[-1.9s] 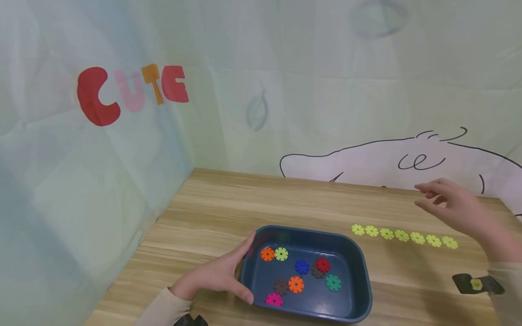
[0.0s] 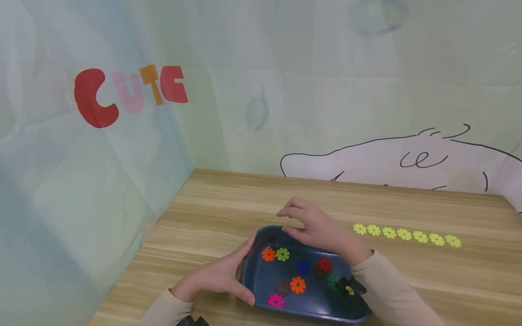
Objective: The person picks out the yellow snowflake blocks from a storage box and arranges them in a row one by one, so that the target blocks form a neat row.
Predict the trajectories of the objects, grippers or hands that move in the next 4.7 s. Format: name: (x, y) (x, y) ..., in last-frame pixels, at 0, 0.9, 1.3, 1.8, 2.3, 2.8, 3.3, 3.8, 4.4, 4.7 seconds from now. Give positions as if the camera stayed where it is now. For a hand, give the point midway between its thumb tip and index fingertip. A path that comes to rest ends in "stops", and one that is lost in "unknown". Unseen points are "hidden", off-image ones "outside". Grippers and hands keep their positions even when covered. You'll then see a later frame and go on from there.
yellow snowflake block: (283, 254) (283, 254) (283, 254) (283, 254) (282, 262) (282, 266) (279, 256) (289, 235) (348, 213) (380, 214)
right hand: (269, 223) (262, 244) (263, 252) (267, 259) (268, 263) (268, 266) (267, 257) (276, 237) (333, 216) (365, 217)

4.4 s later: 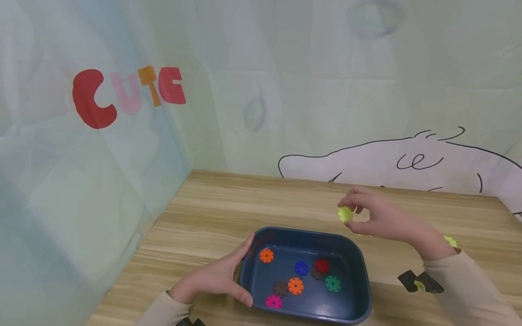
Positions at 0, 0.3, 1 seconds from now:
yellow snowflake block: (345, 214) (377, 215) (437, 217)
right hand: (331, 217) (362, 218) (420, 218)

